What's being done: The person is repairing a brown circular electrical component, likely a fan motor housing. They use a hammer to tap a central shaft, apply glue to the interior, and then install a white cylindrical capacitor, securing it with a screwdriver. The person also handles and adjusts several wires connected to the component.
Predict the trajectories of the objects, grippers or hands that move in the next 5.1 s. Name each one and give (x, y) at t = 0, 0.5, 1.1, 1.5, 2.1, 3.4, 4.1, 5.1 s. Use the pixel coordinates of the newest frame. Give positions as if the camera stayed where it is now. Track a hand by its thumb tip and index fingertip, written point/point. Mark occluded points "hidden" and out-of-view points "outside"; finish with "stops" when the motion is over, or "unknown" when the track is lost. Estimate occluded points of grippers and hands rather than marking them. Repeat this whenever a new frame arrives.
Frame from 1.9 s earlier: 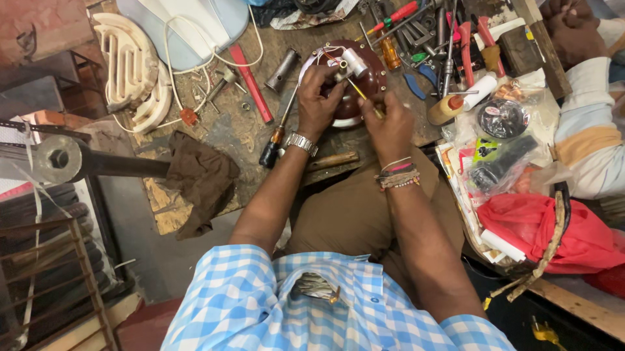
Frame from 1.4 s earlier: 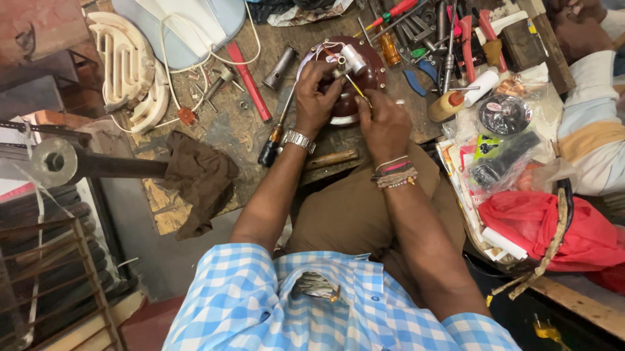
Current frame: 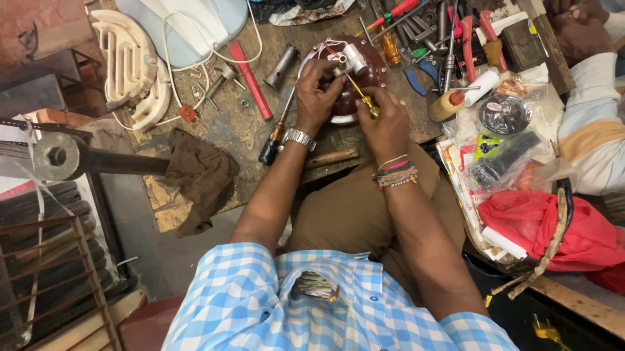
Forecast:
small yellow screwdriver: (363, 96) (364, 94) (356, 90) (354, 85) (361, 90) (401, 73) stops
left hand: (343, 78)/(337, 63) (344, 79)/(337, 63) (344, 79)/(338, 64) (343, 79)/(337, 64) (344, 81)/(336, 67) (346, 68)/(339, 59) (358, 40)/(337, 43) (342, 59)/(334, 56)
right hand: (360, 101)/(366, 90) (365, 102)/(367, 90) (358, 97)/(359, 92) (357, 102)/(361, 87) (370, 93)/(365, 93) (405, 80)/(398, 83) stops

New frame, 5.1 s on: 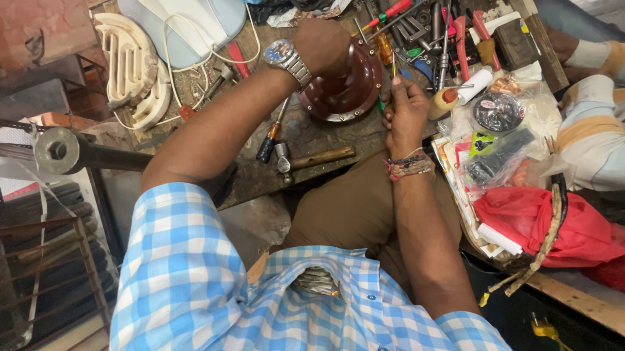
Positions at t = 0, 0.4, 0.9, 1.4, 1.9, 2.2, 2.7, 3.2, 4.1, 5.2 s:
small yellow screwdriver: (394, 69) (394, 70) (393, 70) (393, 68) (392, 69) (392, 68) (394, 80) (370, 91) (372, 91) (348, 96)
white cylindrical capacitor: hidden (353, 63) (347, 78) (324, 63) stops
left hand: (337, 58)/(329, 55) (341, 55)/(330, 54) (348, 62)/(333, 61) (330, 52)/(335, 46) (295, 88)/(288, 91) (303, 89)/(297, 86) (321, 98)/(304, 88) (324, 97)/(311, 92) (320, 106)/(321, 97) (331, 93)/(330, 85)
right hand: (398, 80)/(392, 81) (398, 79)/(392, 80) (396, 79)/(391, 79) (396, 78)/(390, 79) (396, 78)/(389, 80) (395, 78)/(389, 80) (380, 86)/(386, 84) (351, 98)/(351, 89) (352, 94)/(354, 93) (342, 99)/(344, 87)

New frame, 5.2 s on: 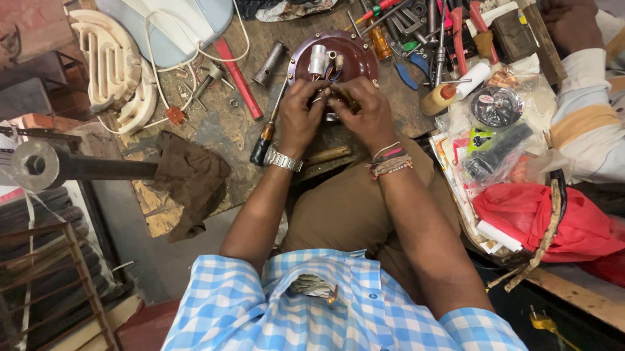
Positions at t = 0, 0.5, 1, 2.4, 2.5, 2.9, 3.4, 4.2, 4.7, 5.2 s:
small yellow screwdriver: (344, 96) (363, 95) (361, 98) (370, 94) (368, 96) (368, 96) (361, 98) (360, 97) (372, 91) (371, 86)
left hand: (327, 92)/(325, 84) (324, 111)/(319, 102) (341, 101)/(340, 90) (341, 99)/(340, 90) (341, 100)/(340, 91) (341, 102)/(343, 91) stops
right hand: (337, 99)/(340, 86) (350, 99)/(357, 100) (353, 101)/(354, 94) (353, 99)/(357, 97) (353, 101)/(358, 97) (354, 100)/(358, 97) (354, 101)/(358, 97) (354, 100)/(359, 96) (359, 92)/(357, 98) (354, 90)/(355, 97)

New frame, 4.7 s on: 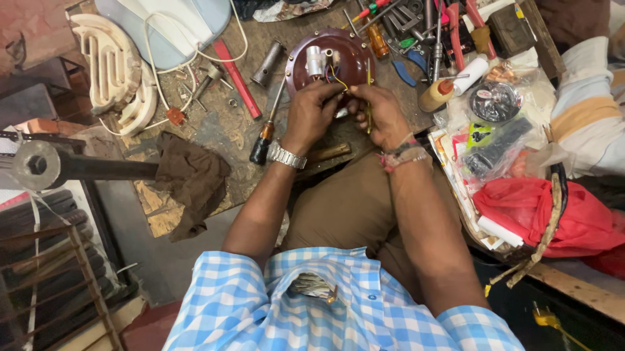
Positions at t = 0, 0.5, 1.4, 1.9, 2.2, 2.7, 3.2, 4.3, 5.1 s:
small yellow screwdriver: (369, 88) (367, 83) (373, 83) (354, 92) (356, 95) (358, 97) (363, 94) (356, 76) (365, 83)
left hand: (339, 97)/(342, 86) (339, 98)/(342, 86) (337, 100)/(343, 87) (336, 96)/(341, 83) (336, 99)/(341, 87) (336, 97)/(340, 85) (336, 99)/(339, 88) (326, 113)/(323, 103) (337, 85)/(334, 77)
right hand: (355, 89)/(354, 95) (351, 87)/(352, 94) (355, 92)/(354, 91) (351, 92)/(353, 84) (350, 97)/(353, 92) (354, 96)/(357, 85) (348, 93)/(350, 94) (350, 83)/(354, 76) (352, 85)/(355, 81)

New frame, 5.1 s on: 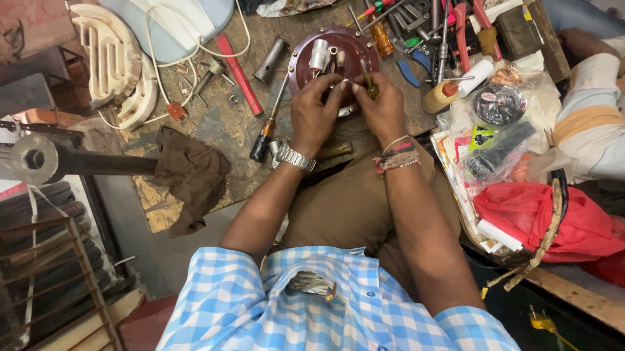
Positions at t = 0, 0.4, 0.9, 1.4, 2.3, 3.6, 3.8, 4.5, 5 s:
small yellow screwdriver: (369, 83) (372, 83) (375, 78) (375, 78) (376, 79) (383, 71) (382, 72) (371, 76) (372, 76)
left hand: (341, 84)/(339, 76) (334, 68)/(333, 61) (341, 80)/(337, 75) (345, 83)/(341, 79) (337, 76)/(333, 71) (346, 83)/(342, 78) (347, 84)/(345, 79) (347, 84)/(347, 77) (345, 79)/(343, 65)
right hand: (356, 85)/(360, 81) (359, 86)/(364, 81) (361, 80)/(365, 75) (360, 81)/(365, 76) (361, 80)/(364, 75) (360, 75)/(359, 76) stops

